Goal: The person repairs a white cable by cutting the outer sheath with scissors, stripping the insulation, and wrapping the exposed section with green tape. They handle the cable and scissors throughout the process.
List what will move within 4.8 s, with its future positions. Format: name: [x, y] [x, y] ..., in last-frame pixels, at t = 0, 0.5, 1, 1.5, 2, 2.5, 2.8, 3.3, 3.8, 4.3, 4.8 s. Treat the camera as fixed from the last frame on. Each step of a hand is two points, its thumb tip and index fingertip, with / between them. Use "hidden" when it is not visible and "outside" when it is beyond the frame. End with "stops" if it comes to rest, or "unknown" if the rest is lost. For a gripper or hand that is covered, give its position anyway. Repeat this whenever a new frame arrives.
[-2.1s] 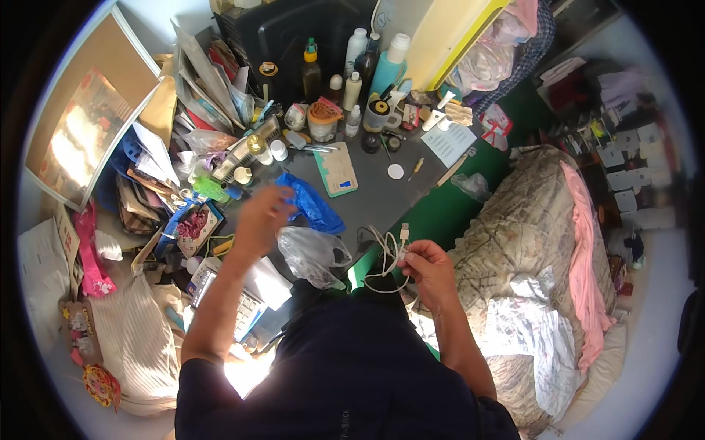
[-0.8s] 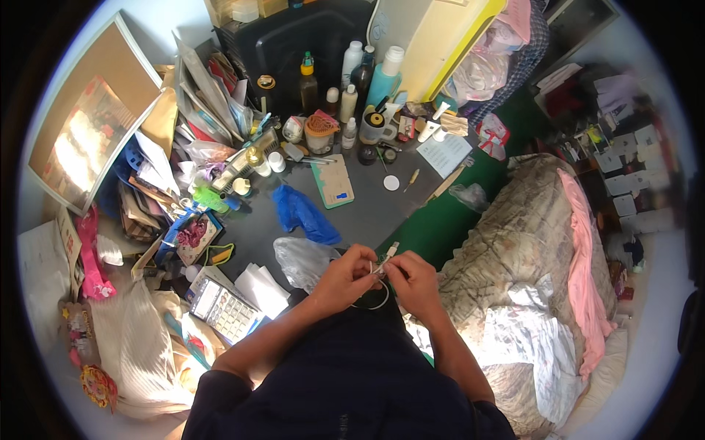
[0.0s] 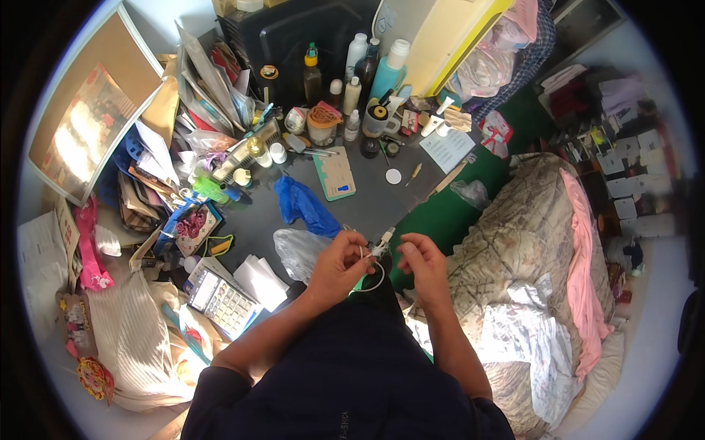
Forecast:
white USB cable: [372, 262] [378, 265] [381, 242] [375, 240] [372, 254] [381, 258] [378, 257] [373, 253] [372, 251] [385, 264] [383, 263]
left hand: [367, 261]/[364, 245] [367, 264]/[364, 249] [337, 252]/[338, 243] [327, 245]/[327, 238] [336, 251]/[335, 243] [348, 260]/[350, 248] [343, 254]/[348, 240] [345, 241]/[346, 231] [347, 238]/[347, 228] [369, 253]/[371, 246] [389, 248]/[388, 251]
right hand: [403, 246]/[401, 244] [386, 259]/[391, 263] [425, 240]/[418, 248] [475, 227]/[467, 229] [486, 223]/[482, 227] [441, 234]/[442, 230] [441, 231]/[438, 231] [439, 211]/[437, 211] [441, 207]/[439, 208] [414, 249]/[416, 256] [390, 263]/[393, 264]

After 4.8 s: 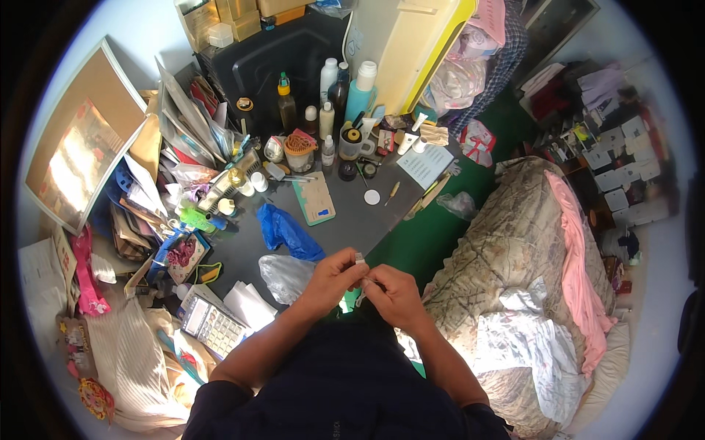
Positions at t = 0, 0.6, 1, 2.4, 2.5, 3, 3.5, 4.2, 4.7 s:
white USB cable: [359, 284] [351, 281] [357, 278] [380, 268] [379, 267] [340, 267] [306, 263] [290, 261] [312, 254]
left hand: [364, 268]/[364, 272] [363, 270]/[360, 277] [364, 274]/[361, 278] [383, 258]/[382, 263] [382, 259]/[381, 265] [330, 256]/[330, 257] [294, 249]/[295, 252] [270, 242]/[273, 241] [287, 226]/[292, 226]
right hand: [366, 283]/[369, 284] [365, 287]/[368, 286] [369, 288]/[371, 284] [395, 269]/[395, 268] [394, 267]/[396, 267] [350, 249]/[348, 253] [266, 153]/[269, 140] [258, 143]/[259, 139] [272, 140]/[272, 135]

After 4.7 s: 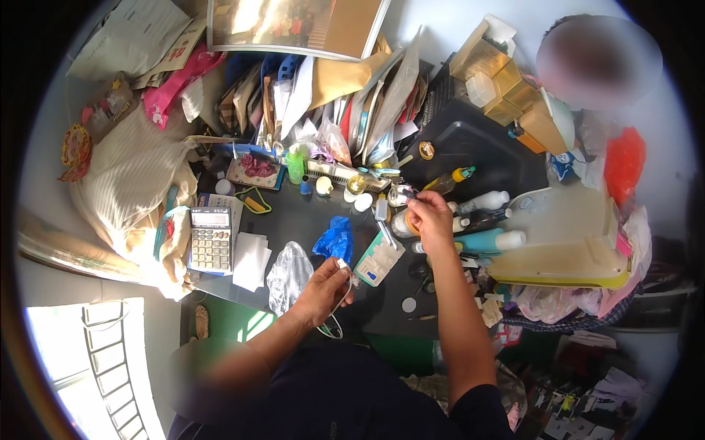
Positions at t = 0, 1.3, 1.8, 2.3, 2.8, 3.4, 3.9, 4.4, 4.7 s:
white USB cable: [337, 306] [406, 337] [396, 346] [395, 350] [396, 353] [401, 357] stops
black-handled scissors: [408, 196] [398, 338] [402, 337] [404, 354] [401, 353] [398, 360] [402, 363] stops
left hand: [346, 270]/[349, 273] [409, 332]/[412, 328] [401, 331]/[404, 328] [400, 327]/[400, 325] [402, 330]/[401, 325] [404, 333]/[407, 329] [407, 324]/[411, 326] stops
right hand: [412, 202]/[416, 198] [399, 344]/[399, 330] [404, 353]/[402, 337] [401, 371]/[396, 358] [395, 372]/[395, 356] [395, 383]/[400, 358] [400, 384]/[403, 364] [403, 381]/[407, 363] [403, 382]/[409, 370]

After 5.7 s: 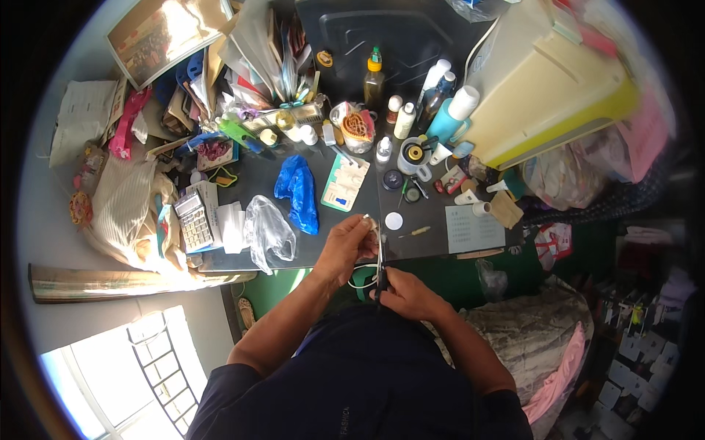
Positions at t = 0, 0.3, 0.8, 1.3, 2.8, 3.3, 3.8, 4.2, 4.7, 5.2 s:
white USB cable: [369, 263] [368, 262] [367, 261] [367, 262] [369, 254] [375, 250] [374, 253] [372, 259] stops
left hand: [368, 220]/[376, 229] [370, 220]/[377, 229] [362, 222]/[371, 231] [362, 225]/[370, 234] [375, 249]/[379, 243] [381, 256]/[385, 253] [382, 256]/[386, 257] [376, 250]/[380, 245] [372, 240]/[372, 229] [375, 249]/[376, 244]
right hand: [375, 296]/[381, 286] [376, 295]/[383, 279] [386, 286]/[384, 266] [387, 292]/[385, 273] [386, 286]/[383, 278] [383, 292]/[382, 288] [385, 289]/[380, 291] [400, 282]/[385, 300] stops

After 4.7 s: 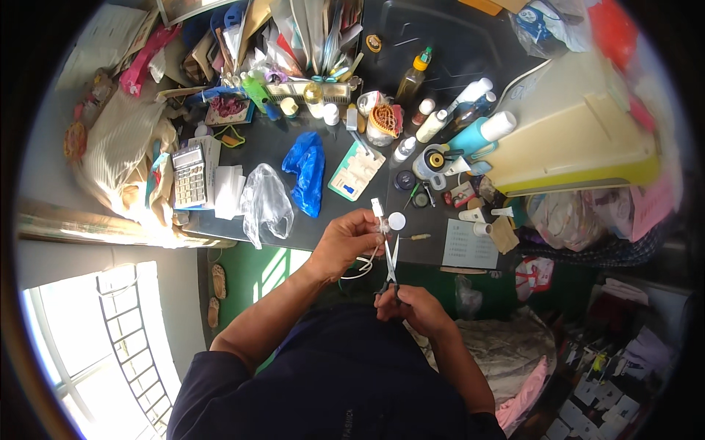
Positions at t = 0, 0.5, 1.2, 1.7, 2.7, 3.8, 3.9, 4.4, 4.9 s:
white USB cable: [372, 251] [373, 253] [381, 241] [382, 245] [381, 241] [364, 256] [365, 257] [370, 260] [374, 267]
left hand: [382, 237]/[385, 226] [382, 247]/[385, 242] [382, 255]/[384, 253] [387, 258]/[392, 250] [382, 244]/[387, 246] [361, 224]/[366, 226] [362, 227]/[368, 229] [371, 233]/[378, 239] [375, 244]/[374, 239]
right hand: [400, 290]/[383, 304] [397, 288]/[381, 300] [395, 288]/[386, 285] [390, 292]/[385, 303] [383, 288]/[365, 295] [387, 282]/[391, 293] [387, 281]/[391, 292] [388, 287]/[383, 300] [391, 282]/[397, 289]

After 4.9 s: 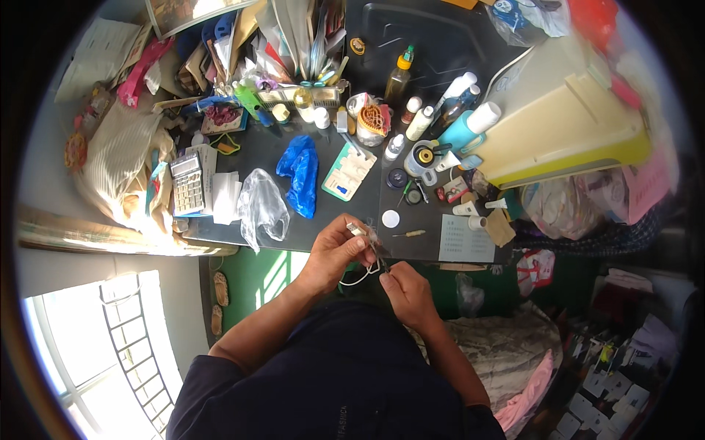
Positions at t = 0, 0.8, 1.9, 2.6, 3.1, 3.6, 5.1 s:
black-handled scissors: [382, 262] [384, 278] [382, 276] [381, 278] [382, 273] [377, 271] [369, 267]
left hand: [365, 238]/[364, 233] [370, 248]/[384, 237] [369, 253]/[376, 243] [367, 255]/[371, 249] [366, 242]/[367, 232] [371, 238]/[368, 222] [368, 238]/[368, 239]
right hand: [384, 276]/[391, 284] [393, 278]/[395, 311] [389, 285]/[390, 310] [386, 291]/[386, 307] [388, 285]/[386, 304] [387, 274]/[383, 304] [377, 273]/[368, 295]

